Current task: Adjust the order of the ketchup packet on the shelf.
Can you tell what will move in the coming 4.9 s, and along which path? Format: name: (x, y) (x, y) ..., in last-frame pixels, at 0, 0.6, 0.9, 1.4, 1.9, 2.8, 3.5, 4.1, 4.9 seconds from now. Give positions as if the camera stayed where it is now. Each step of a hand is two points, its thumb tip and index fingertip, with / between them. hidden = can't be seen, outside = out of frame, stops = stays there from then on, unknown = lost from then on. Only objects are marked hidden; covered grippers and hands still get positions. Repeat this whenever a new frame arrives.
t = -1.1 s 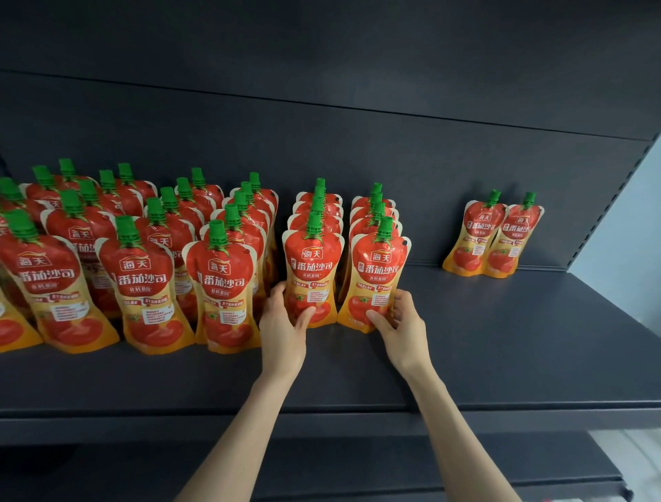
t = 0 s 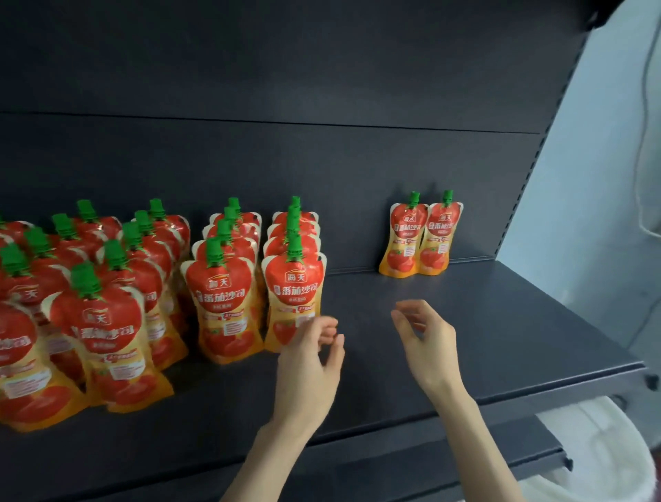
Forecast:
red ketchup pouch with green cap: (405, 238) (405, 238) (402, 238) (426, 251) (328, 380) (212, 348) (222, 338) stops
red ketchup pouch with green cap: (439, 236) (439, 236) (440, 232) (456, 249) (391, 358) (290, 334) (298, 327) stops
left hand: (341, 335)/(339, 324) (416, 247)/(382, 238) (409, 246)/(390, 246) (428, 257)/(411, 255) (326, 392)/(310, 377) (211, 359)/(202, 347) (227, 375)/(203, 349) stops
right hand: (395, 310)/(393, 305) (451, 241)/(456, 232) (438, 241)/(440, 238) (456, 253)/(452, 255) (392, 362)/(388, 362) (291, 345)/(292, 340) (287, 366)/(304, 341) (290, 367)/(306, 337) (291, 367)/(308, 336)

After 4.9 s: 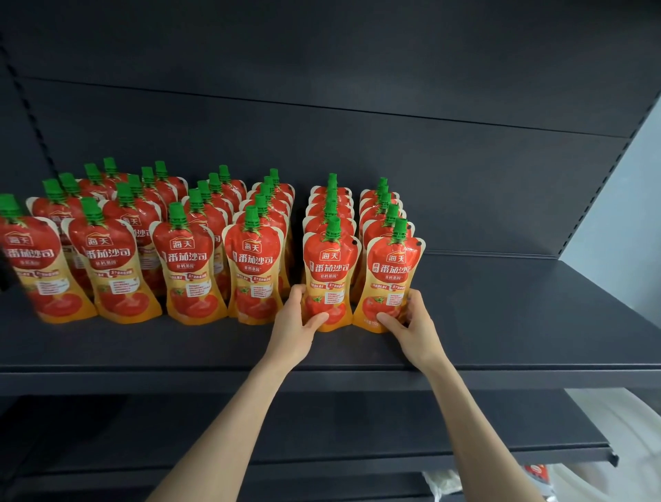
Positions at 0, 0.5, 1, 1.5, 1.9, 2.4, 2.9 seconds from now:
left hand: (329, 308)/(312, 284) (329, 308)/(312, 282) (307, 316)/(294, 292) (262, 309)/(227, 281) (264, 295)/(225, 270) (264, 294)/(237, 279) (262, 295)/(239, 283)
right hand: (378, 310)/(391, 290) (377, 311)/(392, 290) (383, 317)/(403, 295) (316, 310)/(346, 285) (312, 304)/(353, 284) (315, 305)/(346, 285) (316, 306)/(346, 285)

